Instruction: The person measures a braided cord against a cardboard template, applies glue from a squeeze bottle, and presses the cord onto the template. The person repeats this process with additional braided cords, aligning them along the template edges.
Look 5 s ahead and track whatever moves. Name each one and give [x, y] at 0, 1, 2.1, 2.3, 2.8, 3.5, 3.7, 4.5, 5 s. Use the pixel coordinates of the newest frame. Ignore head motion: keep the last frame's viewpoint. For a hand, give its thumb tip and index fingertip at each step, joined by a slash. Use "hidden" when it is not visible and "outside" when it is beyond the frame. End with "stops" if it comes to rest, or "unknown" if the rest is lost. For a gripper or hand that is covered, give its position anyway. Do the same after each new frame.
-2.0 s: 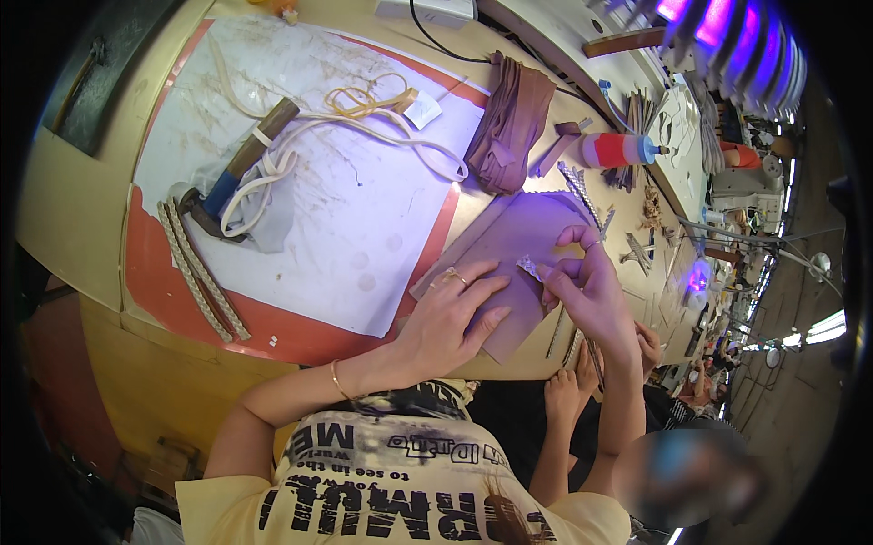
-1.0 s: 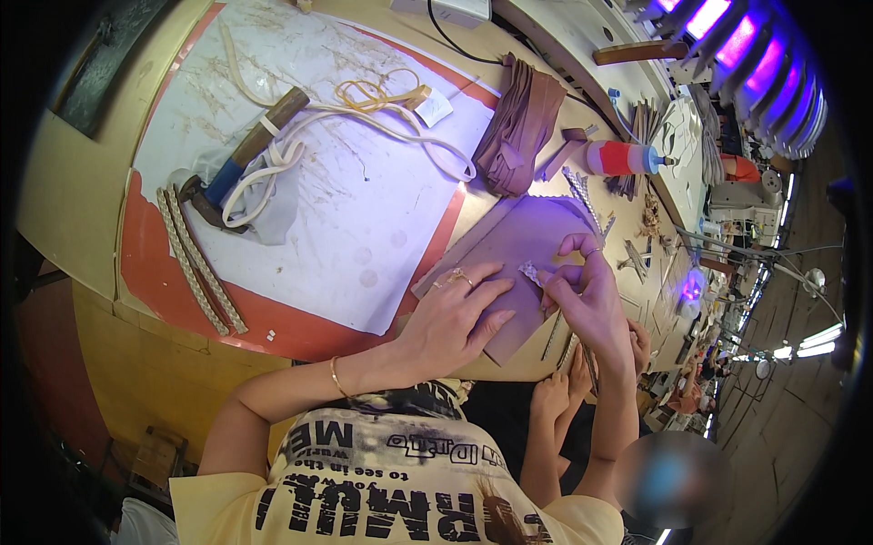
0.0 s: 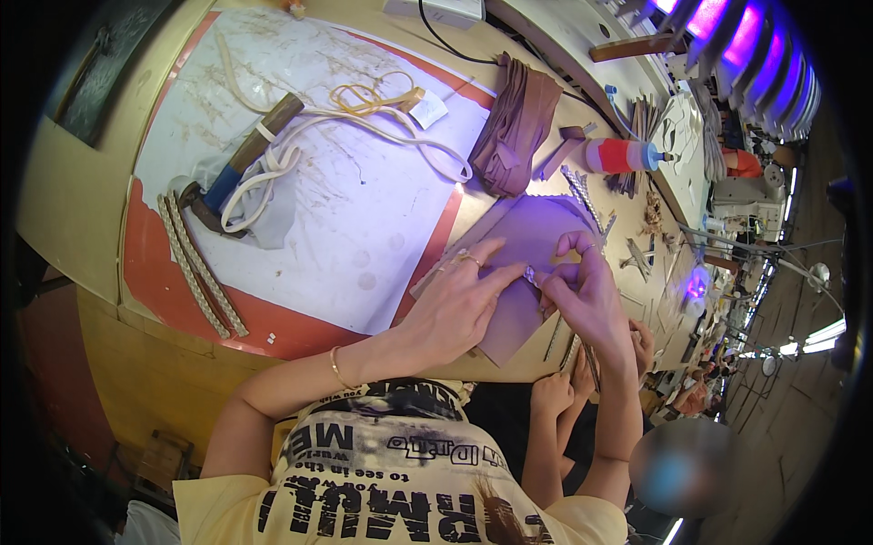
silver braided cord with brown leather backing: [535, 278] [541, 302] [529, 312] [525, 311] [537, 300] [546, 312] [546, 309] stops
left hand: [490, 295]/[518, 265] [479, 285]/[517, 267] [477, 294]/[514, 272] [475, 292]/[508, 270] [494, 308]/[527, 277] [506, 367]/[525, 291] [502, 382]/[527, 312] [522, 373]/[539, 307] [521, 383]/[543, 312]
right hand: [544, 276]/[556, 255] [559, 321]/[574, 303] [543, 322]/[555, 316] [537, 324]/[552, 322] [549, 292]/[572, 285] [563, 320]/[574, 308] [561, 316]/[571, 302] [564, 302]/[584, 287] [566, 312]/[588, 296]

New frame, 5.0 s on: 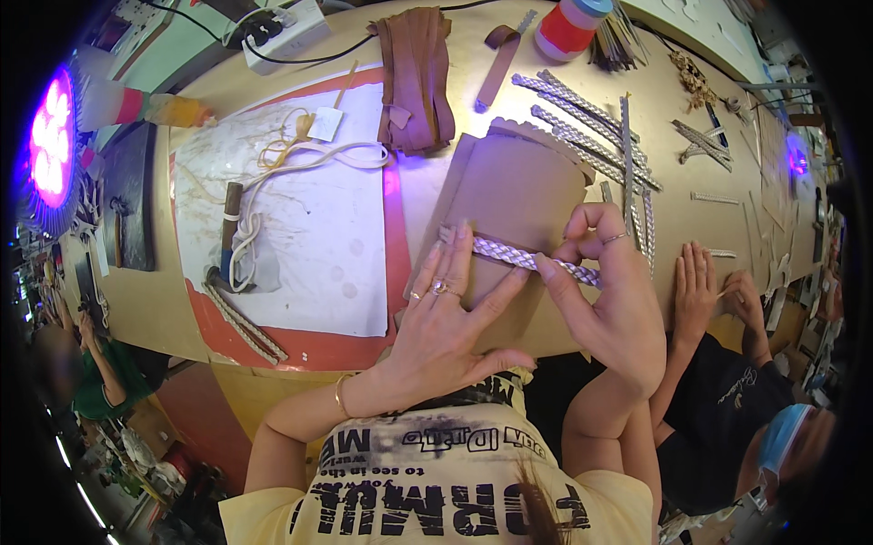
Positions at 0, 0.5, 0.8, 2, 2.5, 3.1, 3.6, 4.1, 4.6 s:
silver braided cord with brown leather backing: [518, 258] [525, 258] [522, 258] [513, 261] [509, 262] [503, 263] [509, 260] [442, 244] [521, 168]
left hand: [528, 363]/[526, 267] [525, 371]/[523, 267] [517, 376]/[516, 266] [512, 376]/[494, 251] [508, 378]/[492, 252] [508, 379]/[492, 253] [525, 373]/[505, 255] [459, 324]/[399, 260] [648, 235]/[641, 224]
right hand: [547, 260]/[569, 227] [557, 260]/[583, 242] [565, 273]/[588, 255] [554, 267]/[577, 244] [549, 265]/[574, 243] [550, 262]/[554, 242] [554, 253]/[570, 234] [584, 240]/[584, 238] [641, 215]/[644, 211]

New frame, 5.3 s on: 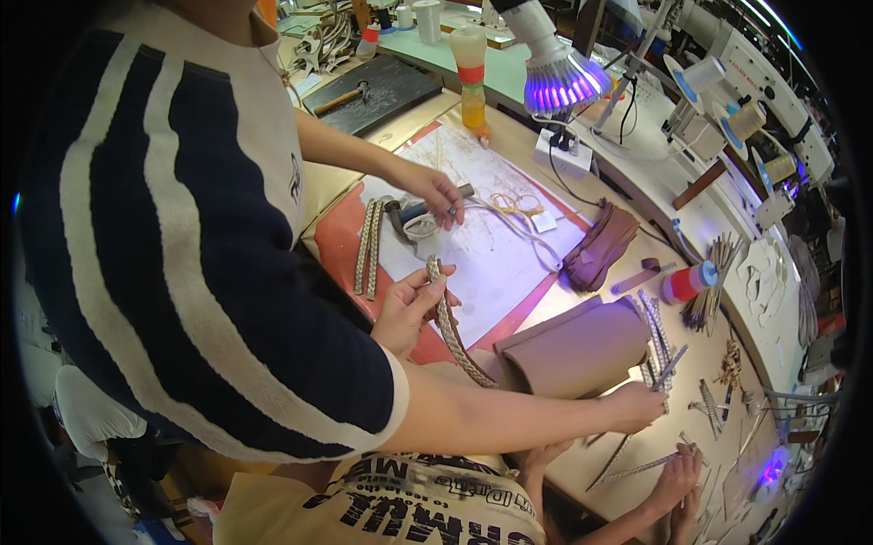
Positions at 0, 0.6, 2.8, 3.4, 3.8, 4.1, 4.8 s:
silver braided cord with brown leather backing: [449, 331] [451, 356] [474, 382] [452, 370] [453, 373] [455, 372] [489, 375]
left hand: [466, 307]/[477, 302] [477, 327]/[489, 323] [492, 354]/[501, 344] [477, 342]/[492, 329] [478, 346]/[493, 338] [482, 345]/[496, 337] [506, 368]/[518, 336]
right hand: [657, 447]/[662, 439] [591, 424]/[570, 421] [576, 438]/[564, 437] [580, 425]/[587, 422] [583, 428]/[595, 419] [583, 434]/[567, 431] [586, 429]/[580, 425]

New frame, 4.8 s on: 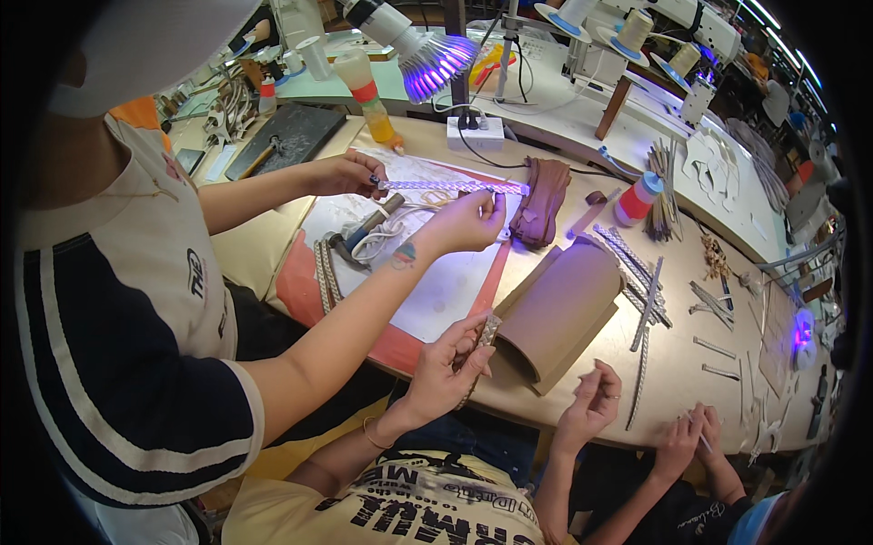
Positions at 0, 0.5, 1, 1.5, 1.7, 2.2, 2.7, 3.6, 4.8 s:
silver braided cord with brown leather backing: [477, 357] [472, 352] [466, 348] [503, 340] [516, 336] [548, 328] [578, 324] [549, 317] [546, 361]
left hand: [490, 345]/[490, 311] [478, 361]/[482, 329] [495, 344]/[504, 323] [639, 246]/[647, 238] [661, 228]/[665, 222] [597, 266]/[599, 247] [540, 357]/[549, 309] [506, 309]/[516, 288] [497, 364]/[504, 349]
right hand: [596, 372]/[588, 370] [571, 327]/[571, 320] [551, 387]/[550, 390] [531, 401]/[526, 391] [539, 399]/[532, 397] [604, 338]/[605, 333] [526, 348]/[559, 307] [551, 355]/[587, 331] [569, 366]/[560, 360]

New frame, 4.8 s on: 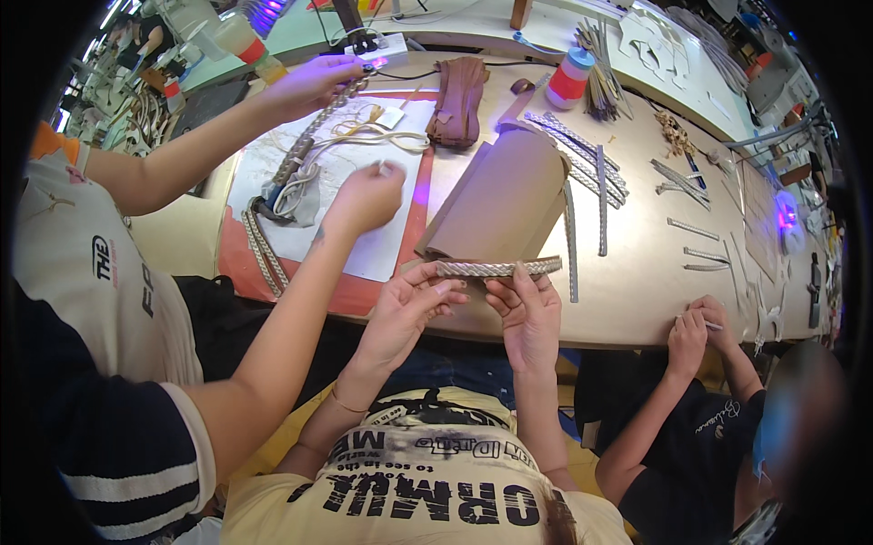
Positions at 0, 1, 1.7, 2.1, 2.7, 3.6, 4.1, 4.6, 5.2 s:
silver braided cord with brown leather backing: [496, 268] [520, 292] [524, 289] [527, 289] [530, 294] [517, 299] [502, 311] [476, 300] [488, 298]
left hand: [441, 284]/[447, 265] [485, 307]/[491, 293] [492, 312]/[493, 309] [498, 324]/[502, 324] [496, 328]/[499, 327] [499, 321]/[505, 313] [499, 322]/[503, 318] [476, 294]/[480, 281] [488, 282]/[484, 259]
right hand: [524, 269]/[514, 265] [525, 291]/[523, 284] [517, 296]/[515, 290] [521, 295]/[515, 294] [521, 292]/[512, 296] [509, 301]/[506, 309] [519, 288]/[514, 291] [491, 319]/[492, 284] [486, 347]/[486, 338]

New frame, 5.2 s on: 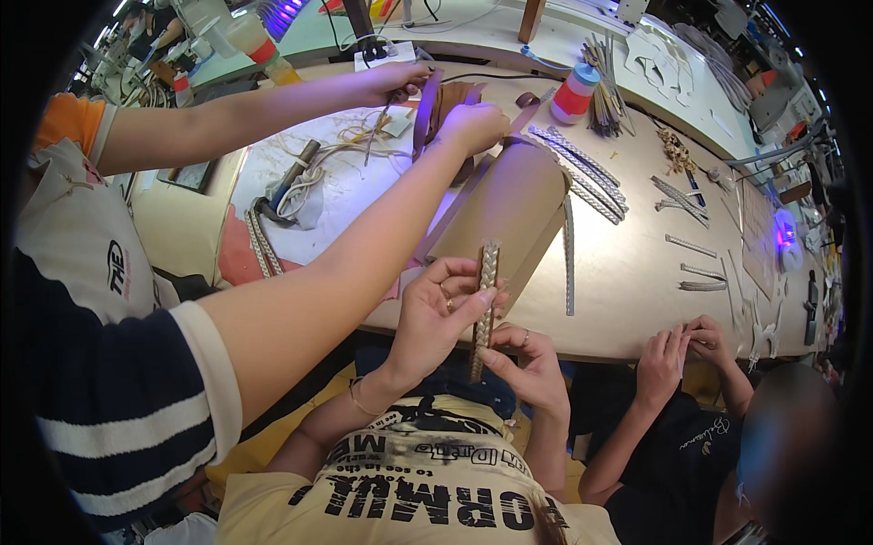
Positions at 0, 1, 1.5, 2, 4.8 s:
silver braided cord with brown leather backing: [486, 308] [469, 306] [387, 282] [395, 284] [381, 285]
left hand: [486, 293]/[483, 270] [461, 284]/[459, 261] [373, 249]/[368, 239] [381, 252]/[371, 237] [438, 242]/[448, 239]
right hand: [482, 356]/[482, 347] [494, 345]/[488, 336] [557, 286]/[552, 290] [552, 286]/[548, 293] [541, 296]/[543, 300]

